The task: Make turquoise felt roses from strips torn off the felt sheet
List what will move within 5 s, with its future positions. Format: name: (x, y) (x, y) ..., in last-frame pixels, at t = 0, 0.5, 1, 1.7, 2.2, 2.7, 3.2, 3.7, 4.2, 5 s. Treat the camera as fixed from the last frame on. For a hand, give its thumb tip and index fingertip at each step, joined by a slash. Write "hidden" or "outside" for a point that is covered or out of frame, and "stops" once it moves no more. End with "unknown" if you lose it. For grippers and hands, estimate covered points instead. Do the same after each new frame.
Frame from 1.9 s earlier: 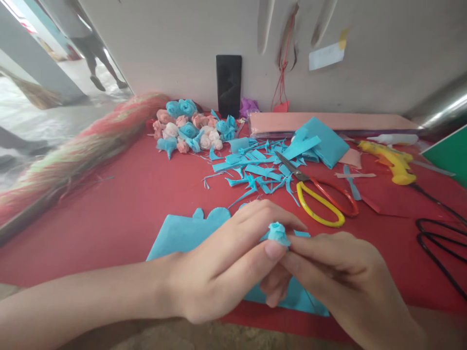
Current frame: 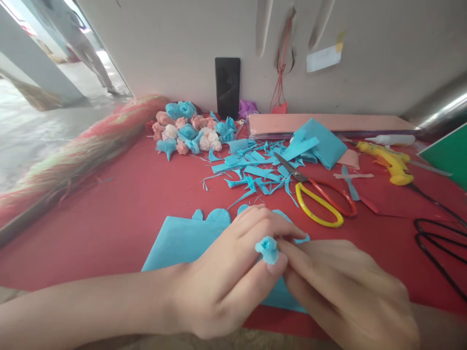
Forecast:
turquoise felt rosebud: (267, 250) (288, 241) (300, 241) (292, 215) (299, 232) (304, 271) (293, 283) (300, 275) (307, 267) (295, 281)
left hand: (283, 261)/(308, 248) (268, 204)/(297, 221) (281, 219)/(293, 242) (285, 214)/(289, 236) (286, 228)/(286, 251) (298, 245)/(287, 270) (300, 267)/(293, 279) (284, 236)/(289, 273) (299, 245)/(294, 273) (297, 256)/(293, 280)
right hand: (294, 269)/(269, 258) (294, 236)/(277, 254) (292, 243)/(298, 282) (286, 234)/(289, 265) (291, 238)/(291, 276) (284, 260)/(298, 287) (280, 262)/(284, 286) (282, 265)/(291, 295) (288, 259)/(305, 306) (286, 270)/(292, 306)

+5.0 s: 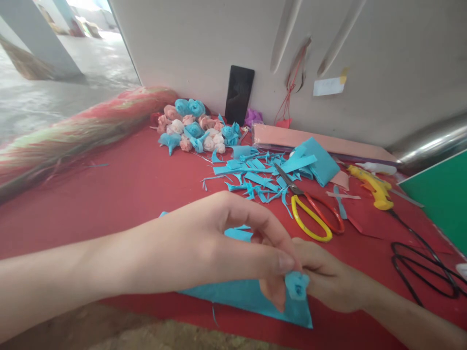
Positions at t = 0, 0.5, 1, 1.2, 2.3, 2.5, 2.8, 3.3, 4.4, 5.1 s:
turquoise felt rosebud: (297, 286) (297, 286) (298, 282) (299, 282) (297, 250) (302, 236) (289, 225) (295, 237) (295, 246) (291, 247)
left hand: (304, 262)/(298, 284) (297, 265)/(297, 283) (298, 270)/(304, 283) (296, 270)/(301, 282) (278, 250)/(282, 249) (287, 242)/(293, 247) (293, 242)/(303, 241) (292, 254)/(304, 261) (292, 259)/(310, 260) (274, 237)/(280, 259)
right hand: (289, 275)/(288, 312) (287, 276)/(285, 313) (280, 269)/(282, 308) (279, 269)/(286, 308) (298, 256)/(293, 297) (302, 249)/(298, 284) (287, 235)/(288, 268) (304, 253)/(305, 293) (291, 271)/(297, 269) (290, 241)/(280, 252)

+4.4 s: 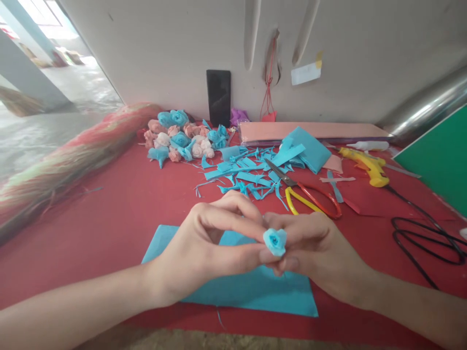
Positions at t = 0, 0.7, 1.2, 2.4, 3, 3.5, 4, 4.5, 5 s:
turquoise felt rosebud: (275, 242) (276, 242) (281, 238) (278, 254) (272, 241) (262, 228) (262, 229) (260, 233) (261, 233)
left hand: (277, 255)/(288, 254) (261, 235)/(267, 256) (270, 234)/(272, 244) (270, 241)/(268, 252) (236, 197)/(247, 201) (230, 219)/(238, 215) (235, 222)/(238, 229) (236, 249)/(233, 238) (237, 250)/(231, 240)
right hand: (272, 267)/(273, 265) (274, 237)/(267, 249) (279, 233)/(267, 245) (279, 248)/(262, 243) (277, 232)/(259, 229) (267, 223)/(254, 218) (266, 223)/(254, 220) (264, 228)/(254, 223) (263, 228)/(254, 223)

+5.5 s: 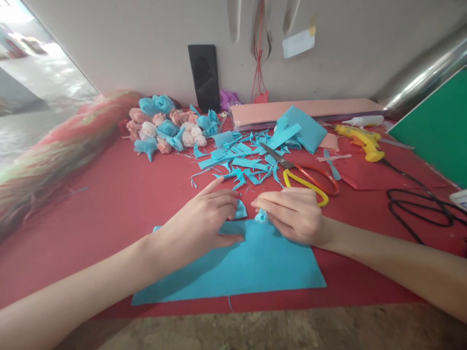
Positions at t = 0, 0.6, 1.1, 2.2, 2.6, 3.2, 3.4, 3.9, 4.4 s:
turquoise felt rosebud: (261, 217) (261, 217) (262, 216) (274, 217) (278, 189) (275, 191) (275, 192) (284, 199) (328, 191)
turquoise felt petal: (240, 210) (240, 210) (241, 210) (236, 209) (237, 211) (239, 210) (238, 209) (235, 195) (279, 153)
left hand: (242, 238)/(234, 226) (240, 239)/(229, 229) (236, 230)/(232, 222) (223, 194)/(237, 202) (231, 211)/(241, 210) (232, 211)/(237, 216) (231, 206)/(233, 214) (225, 192)/(228, 194) (252, 145)/(266, 151)
right hand: (265, 211)/(253, 208) (264, 211)/(253, 207) (265, 210)/(255, 206) (272, 206)/(257, 206) (277, 186)/(262, 189) (275, 186)/(262, 189) (274, 188)/(261, 190) (283, 187)/(266, 190) (306, 182)/(279, 181)

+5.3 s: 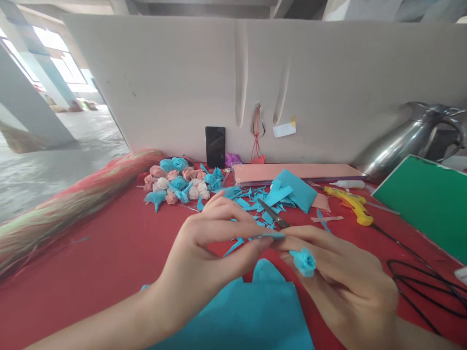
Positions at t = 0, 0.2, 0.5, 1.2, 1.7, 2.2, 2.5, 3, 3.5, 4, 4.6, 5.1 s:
turquoise felt rosebud: (304, 262) (290, 259) (294, 259) (282, 255) (281, 253) (273, 240) (270, 236) (270, 236) (272, 244) stops
turquoise felt petal: (270, 236) (269, 236) (286, 242) (282, 240) (277, 246) (278, 235) (274, 233) (274, 236) (273, 241) (271, 240) stops
left hand: (267, 236)/(277, 252) (267, 239)/(284, 251) (268, 255)/(323, 251) (265, 247)/(276, 271) (264, 250)/(286, 265) (278, 250)/(297, 255) (276, 245)/(287, 250) (277, 246)/(286, 252) (282, 256)/(289, 286) (281, 257)/(282, 281) (282, 260)/(285, 278) (279, 257)/(283, 266)
right hand: (291, 250)/(273, 258) (284, 249)/(271, 272) (280, 246)/(262, 264) (278, 244)/(261, 260) (275, 241)/(271, 233) (279, 254)/(276, 264) (284, 249)/(282, 265) (292, 250)/(277, 262) (271, 268)/(273, 269) (267, 269)/(263, 272) (276, 266)/(263, 270) (274, 264)/(261, 275)

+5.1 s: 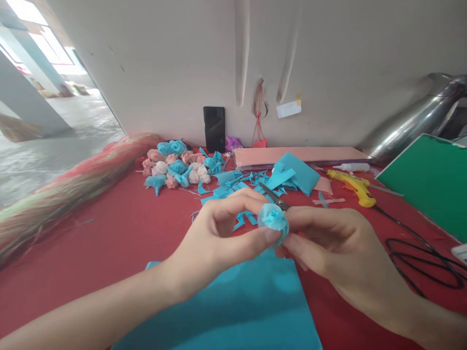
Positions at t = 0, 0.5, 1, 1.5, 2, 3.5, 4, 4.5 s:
turquoise felt rosebud: (274, 220) (271, 255) (266, 268) (264, 264) (266, 247) (261, 247) (287, 225) (285, 235)
turquoise felt petal: (271, 217) (271, 262) (272, 272) (271, 273) (269, 256) (272, 264) (279, 241) (281, 251)
left hand: (282, 231)/(285, 239) (274, 232)/(281, 253) (281, 244)/(274, 266) (280, 232)/(277, 267) (277, 278)/(277, 255) (271, 262)/(281, 256) (280, 243)/(291, 208) (286, 246)/(290, 215)
right hand: (275, 239)/(262, 248) (273, 264)/(276, 273) (267, 281)/(272, 290) (267, 283)/(276, 292) (264, 264)/(276, 276) (268, 263)/(276, 275) (288, 234)/(290, 249) (278, 251)/(285, 269)

